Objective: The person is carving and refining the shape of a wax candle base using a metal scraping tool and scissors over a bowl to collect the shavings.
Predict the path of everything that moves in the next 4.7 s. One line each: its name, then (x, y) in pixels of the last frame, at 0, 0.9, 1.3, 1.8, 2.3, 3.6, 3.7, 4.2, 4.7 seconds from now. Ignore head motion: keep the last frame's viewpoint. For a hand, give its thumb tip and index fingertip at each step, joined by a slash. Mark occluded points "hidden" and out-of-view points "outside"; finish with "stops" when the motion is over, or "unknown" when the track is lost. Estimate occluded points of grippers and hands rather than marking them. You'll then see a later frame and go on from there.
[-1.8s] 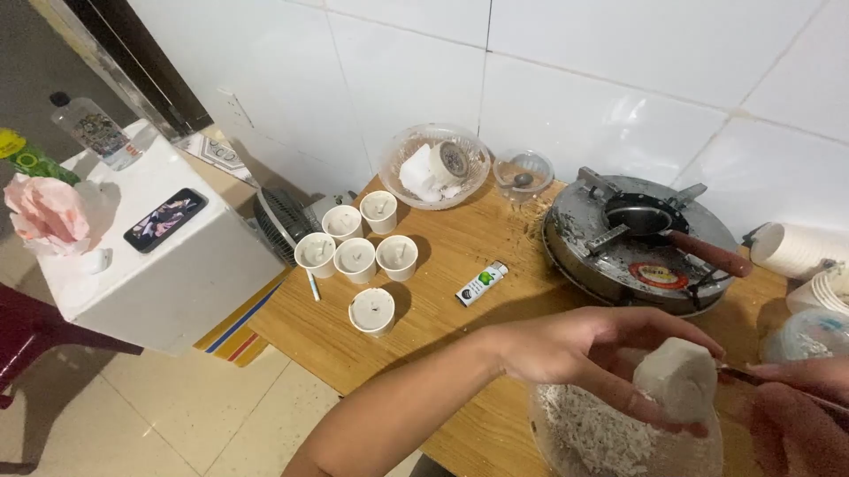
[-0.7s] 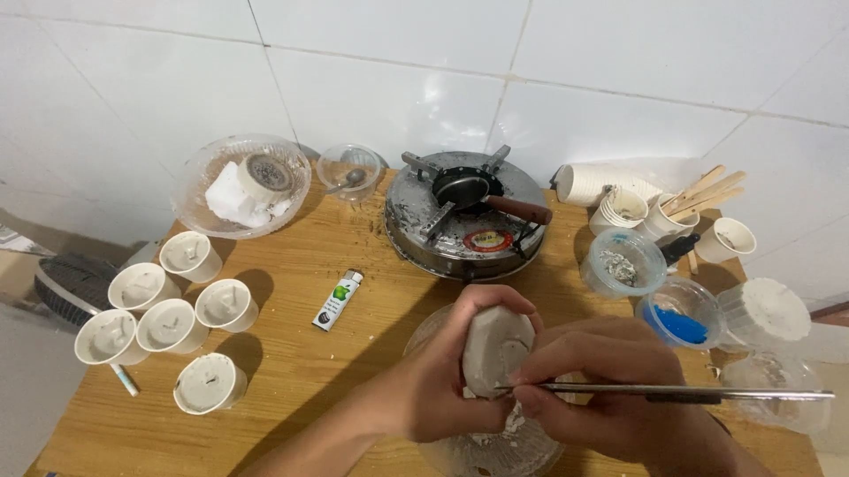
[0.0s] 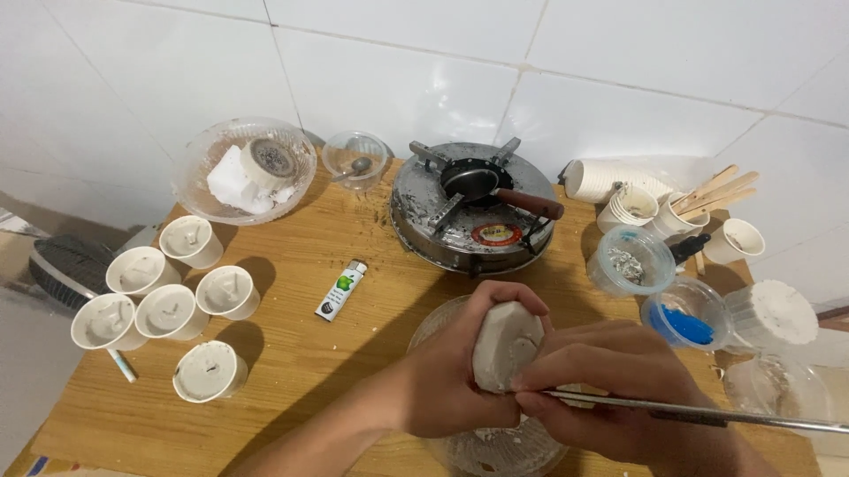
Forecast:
long metal scraping tool: (683, 411) (683, 423) (683, 419) (676, 412) (669, 406) (663, 391) (664, 392) (661, 389) (658, 386)
left hand: (524, 414)/(536, 312) (524, 411)/(538, 313) (520, 413)/(538, 315) (521, 411)/(535, 315) (522, 405)/(535, 312) (523, 396)/(532, 309) stops
right hand: (517, 402)/(524, 390) (525, 402)/(524, 386) (522, 399)/(523, 382) (519, 391)/(523, 376) (518, 384)/(522, 369) (519, 370)/(521, 357) (519, 368)/(521, 357) (518, 363)/(523, 354) (518, 359)/(522, 351)

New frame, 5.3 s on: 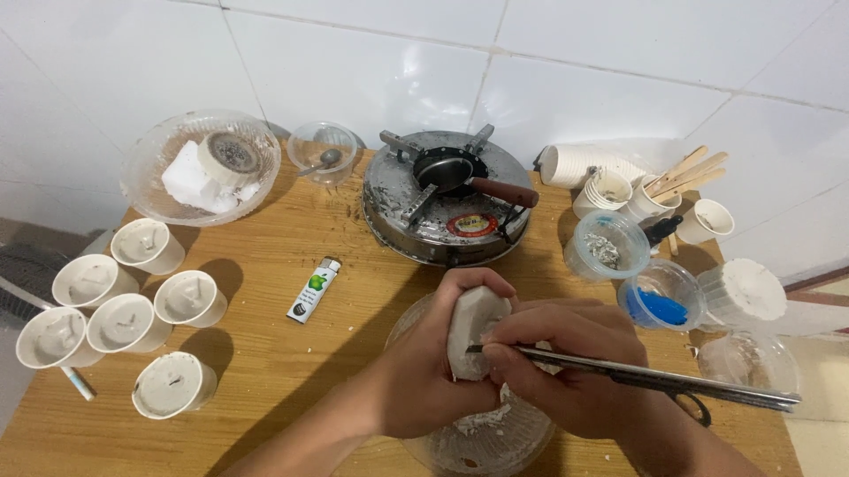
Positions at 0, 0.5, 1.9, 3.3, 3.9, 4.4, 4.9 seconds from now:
long metal scraping tool: (633, 374) (633, 373) (642, 374) (646, 376) (647, 378) (648, 365) (656, 391)
left hand: (499, 389)/(507, 296) (502, 387)/(505, 293) (516, 380)/(501, 288) (519, 386)/(501, 291) (520, 388)/(500, 289) (524, 378)/(498, 285) (522, 372)/(475, 284)
right hand: (492, 352)/(499, 344) (491, 350)/(498, 344) (501, 357)/(507, 348) (499, 361)/(505, 358) (501, 361)/(507, 355) (515, 356)/(512, 348) (506, 376)/(504, 370)

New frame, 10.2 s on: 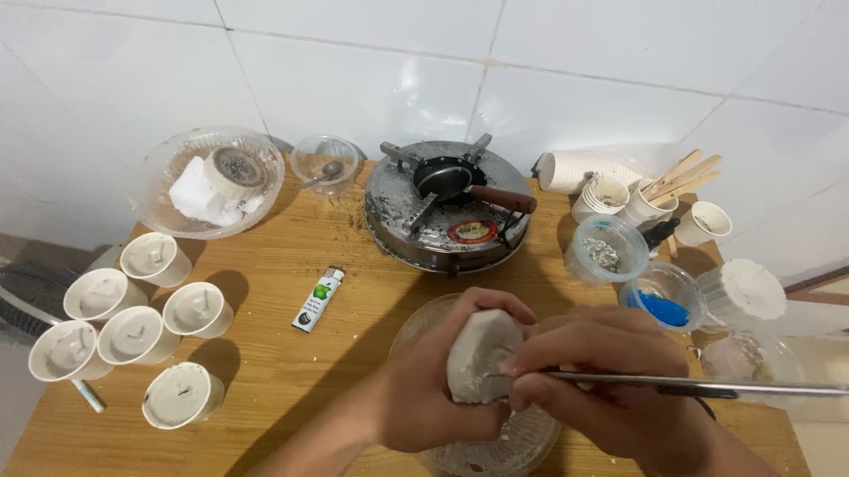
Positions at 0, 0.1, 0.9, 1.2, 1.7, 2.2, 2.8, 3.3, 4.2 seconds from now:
off-white molded block: (483, 355) (487, 356) (480, 361) (500, 362) (486, 351) (514, 368) (519, 388) (514, 392) (513, 403)
long metal scraping tool: (670, 384) (685, 383) (819, 301) (695, 322) (681, 353) (686, 406) (647, 438) (662, 443) (670, 449)
left hand: (507, 416)/(525, 322) (503, 413)/(521, 317) (489, 397)/(516, 333) (524, 364)/(530, 334) (488, 296)/(514, 342) (517, 317)/(545, 347) (504, 346)/(537, 363) (504, 347)/(535, 366) (514, 350)/(543, 384)
right hand: (520, 384)/(517, 367) (533, 365)/(526, 356) (648, 259)/(641, 253) (586, 301)/(579, 310) (587, 317)/(582, 314) (580, 366)/(573, 351) (567, 395)/(574, 378) (556, 394)/(557, 378) (558, 395)/(558, 379)

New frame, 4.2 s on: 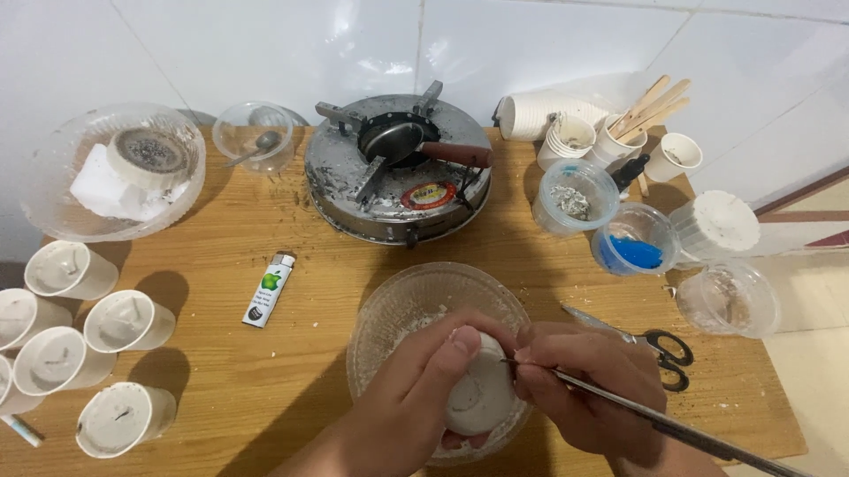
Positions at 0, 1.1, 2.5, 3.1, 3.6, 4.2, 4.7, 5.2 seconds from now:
long metal scraping tool: (650, 416) (674, 413) (681, 379) (675, 383) (679, 376) (682, 385) (685, 389) (685, 392)
left hand: (475, 328)/(512, 359) (481, 339)/(518, 363) stops

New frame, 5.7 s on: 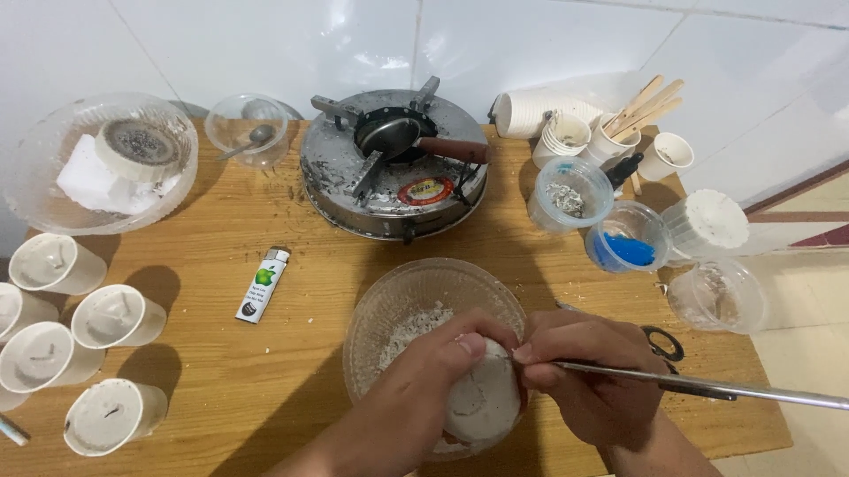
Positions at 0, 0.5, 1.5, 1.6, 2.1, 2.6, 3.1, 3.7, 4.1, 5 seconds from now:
off-white molded block: (483, 395) (483, 393) (467, 376) (461, 367) (471, 318) (440, 323) (457, 343) (462, 349) (452, 344) (466, 355)
long metal scraping tool: (682, 383) (682, 391) (697, 383) (697, 382) (676, 374) (674, 355) (635, 372) (647, 393) (656, 380) (593, 401)
left hand: (480, 340)/(513, 358) (478, 340)/(512, 358) (462, 318)/(497, 358) (455, 310)/(480, 342) (465, 270)/(506, 293) (481, 319)/(470, 308) (445, 293)/(480, 319) (448, 299)/(485, 322) (446, 304)/(470, 311) (457, 320)/(490, 326)
right hand: (533, 373)/(523, 357) (534, 375)/(528, 360) (550, 363)/(548, 342) (548, 360)/(546, 343) (552, 355)/(546, 329) (553, 331)/(555, 308) (522, 345)/(518, 327) (524, 355)/(529, 339) (537, 348)/(551, 329) (520, 358)/(529, 345)

